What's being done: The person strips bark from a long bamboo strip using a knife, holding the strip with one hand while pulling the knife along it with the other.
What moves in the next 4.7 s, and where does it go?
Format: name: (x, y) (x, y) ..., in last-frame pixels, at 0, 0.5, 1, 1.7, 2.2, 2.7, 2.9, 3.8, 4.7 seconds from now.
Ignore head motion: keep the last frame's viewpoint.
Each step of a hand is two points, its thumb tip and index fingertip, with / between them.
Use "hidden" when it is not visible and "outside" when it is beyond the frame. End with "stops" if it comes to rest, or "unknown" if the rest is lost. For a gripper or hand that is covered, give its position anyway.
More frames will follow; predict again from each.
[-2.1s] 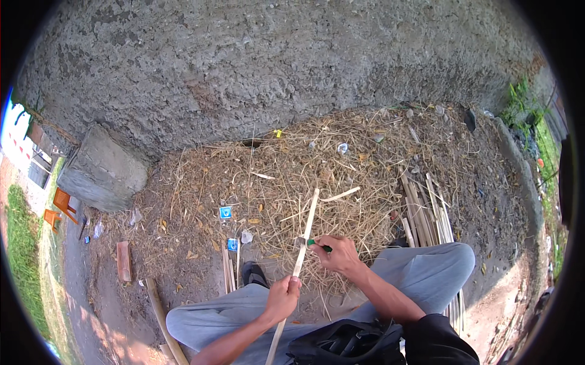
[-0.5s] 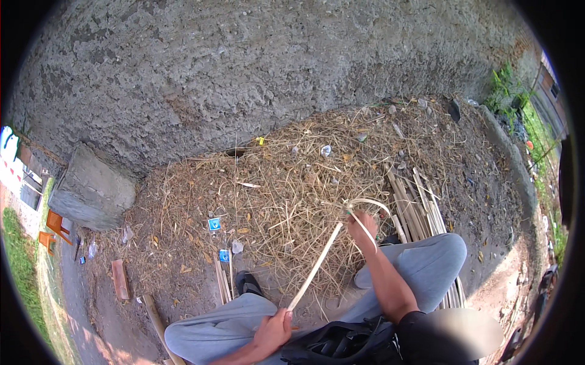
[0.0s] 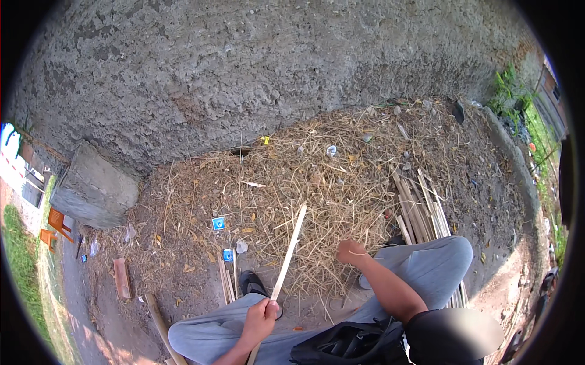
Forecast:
long bamboo strip: (279, 285) (278, 281) (244, 284) (229, 243) (235, 234) (246, 230) (248, 232) (235, 239) (247, 220)
green utility knife: (344, 222) (333, 229) (374, 222) (373, 205) (379, 197) (385, 197) (386, 200) (384, 206) (365, 203)
left hand: (274, 302)/(276, 311) (272, 308)/(273, 312) (236, 289)/(237, 276) (256, 239)/(252, 229) (265, 230)/(253, 215) (270, 227)/(266, 217) (270, 228)/(269, 219) (259, 229)/(253, 219) (252, 229)/(243, 222)
right hand: (330, 251)/(344, 252) (318, 219)/(314, 227) (366, 197)/(356, 208) (372, 178)/(365, 187) (386, 168)/(377, 177) (395, 168)/(384, 177) (399, 168)/(387, 177) (395, 177)/(382, 176) (376, 169)/(358, 172)

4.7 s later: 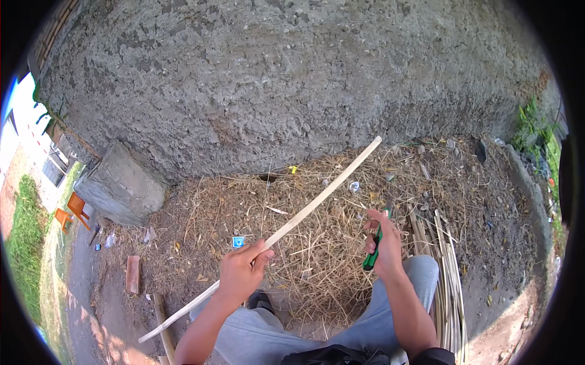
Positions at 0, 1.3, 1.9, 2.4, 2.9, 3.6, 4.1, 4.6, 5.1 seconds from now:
long bamboo strip: (268, 244) (301, 273) (311, 296) (292, 287) (300, 295) (307, 286) (303, 284) (301, 279) (307, 282)
green utility knife: (377, 241) (322, 277) (379, 222) (305, 290) (334, 252) (337, 265) (327, 277) (314, 290) (325, 271)
left hand: (271, 252)/(264, 244) (295, 283)/(306, 286) (298, 309)/(304, 316) (288, 297)/(295, 301) (296, 299)/(300, 309) (300, 299)/(301, 298) (294, 291)/(302, 293) (293, 291)/(300, 297) (296, 293)/(302, 302)
right hand: (391, 211)/(374, 211) (317, 280)/(320, 276) (372, 219)/(376, 218) (303, 294)/(306, 290) (330, 254)/(333, 252) (331, 268)/(334, 260) (321, 280)/(322, 271) (310, 293)/(311, 284) (320, 274)/(324, 265)

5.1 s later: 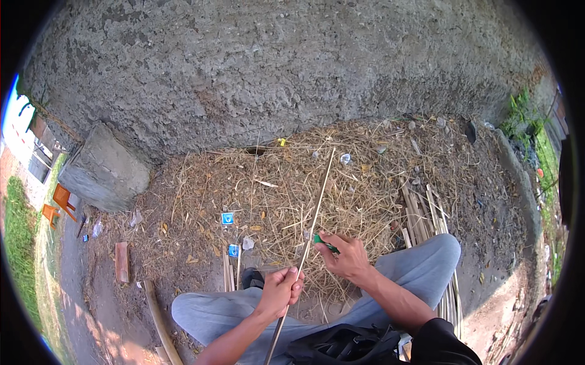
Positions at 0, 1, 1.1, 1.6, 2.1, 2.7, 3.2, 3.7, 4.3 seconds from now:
long bamboo strip: (305, 255) (304, 256) (303, 249) (302, 257) (306, 262) (308, 257) (259, 272) (254, 264) (248, 115)
green utility knife: (324, 243) (324, 241) (317, 253) (321, 242) (334, 225) (340, 218) (377, 234) (341, 239) (361, 219)
left hand: (294, 269)/(302, 278) (295, 267)/(303, 275) (294, 267)/(301, 276) (294, 267)/(301, 276) (298, 273)/(304, 283) (292, 283)/(297, 295) (238, 310)/(236, 309) (252, 271)/(254, 266) (233, 354)/(224, 340)
right hand: (319, 246)/(323, 236) (315, 248)/(318, 238) (312, 256)/(315, 246) (313, 249)/(316, 240) (322, 234)/(325, 227) (336, 218)/(339, 212) (355, 226)/(365, 224) (332, 239)/(329, 226) (352, 216)/(355, 217)

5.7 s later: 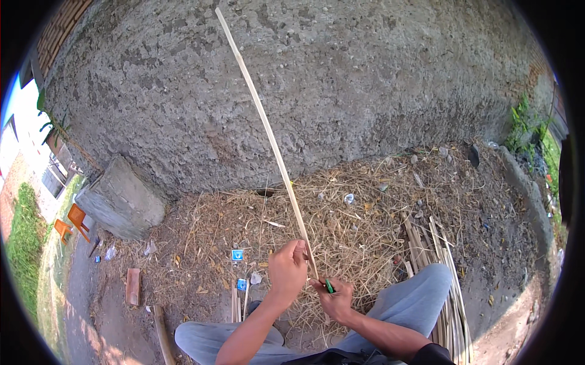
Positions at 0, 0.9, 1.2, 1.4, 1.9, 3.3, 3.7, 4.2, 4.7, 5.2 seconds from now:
long bamboo strip: (276, 151) (286, 145) (277, 139) (267, 146) (281, 151) (318, 158) (309, 158) (316, 157) (316, 196) (306, 236)
green utility knife: (329, 286) (329, 284) (330, 283) (326, 285) (330, 282) (334, 277) (335, 279) (335, 272) (345, 254) (308, 287)
left hand: (305, 243)/(300, 247) (324, 232)/(319, 230) (304, 224)/(302, 225) (300, 227)/(300, 224) (264, 214)/(255, 210) (316, 233)/(316, 236) (258, 192)/(271, 197) (317, 248)/(323, 248) (275, 277)/(284, 281) (281, 293)/(291, 298)
right hand: (315, 281)/(318, 281) (313, 278)/(317, 278) (312, 280)/(316, 276) (311, 282)/(313, 277) (313, 278)/(312, 275) (319, 274)/(315, 274) (319, 274)/(315, 274) (313, 272)/(315, 262) (339, 258)/(352, 235) (311, 293)/(308, 275)

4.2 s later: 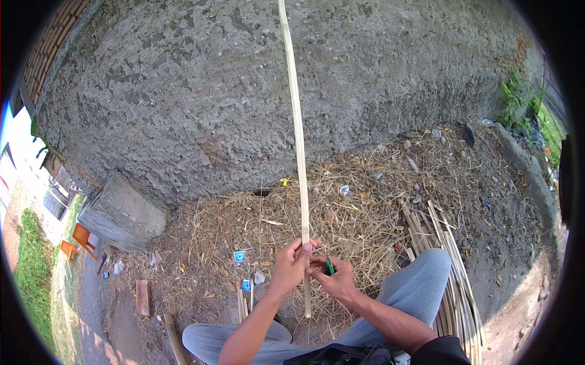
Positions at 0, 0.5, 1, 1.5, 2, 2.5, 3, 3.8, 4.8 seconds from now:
long bamboo strip: (301, 153) (302, 192) (299, 233) (301, 230) (305, 224) (305, 222) (300, 220) (301, 225) (305, 230)
green utility knife: (330, 266) (339, 247) (305, 282) (302, 286) (305, 286) (315, 280) (330, 272) (302, 290) (312, 265)
left hand: (310, 244)/(316, 243) (269, 275)/(279, 278) (280, 291)/(290, 295) (283, 295)/(291, 299) (287, 296)/(294, 299) (286, 298)/(293, 300) (282, 299)/(290, 301) (287, 300)/(294, 302) (292, 303)/(296, 308)
right hand: (308, 267)/(309, 258) (333, 252)/(344, 228) (308, 288)/(304, 271) (301, 291)/(304, 284) (302, 292)/(306, 285) (299, 309)/(308, 275) (319, 280)/(321, 265) (302, 295)/(304, 289) (310, 274)/(311, 268)

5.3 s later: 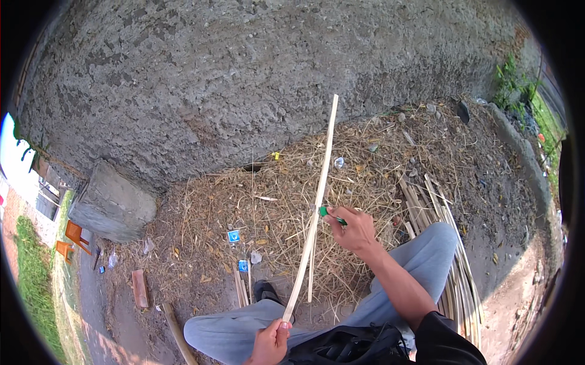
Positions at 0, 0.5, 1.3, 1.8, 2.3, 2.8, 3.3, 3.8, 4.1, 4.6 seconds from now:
long bamboo strip: (314, 224) (306, 245) (301, 231) (326, 219) (305, 193) (303, 187) (315, 220) (299, 237) (296, 219) (301, 204)
green utility knife: (330, 214) (329, 209) (343, 220) (344, 227) (308, 266) (306, 268) (328, 224) (347, 222) (308, 261) (304, 273)
left hand: (286, 325)/(289, 324) (273, 344)/(276, 343) (255, 349)/(257, 347) (281, 323)/(285, 323) (286, 286)/(293, 289) (287, 287)/(290, 288) (291, 312)/(291, 314) (264, 341)/(264, 339) (265, 331)/(266, 329) (284, 301)/(286, 302)
right hand: (328, 217)/(331, 212) (330, 210)/(332, 207) (326, 226)/(327, 222) (320, 234)/(322, 226) (311, 270)/(309, 256) (308, 275)/(308, 260) (332, 230)/(332, 220) (343, 210)/(341, 209) (307, 264)/(307, 252) (304, 279)/(304, 267)

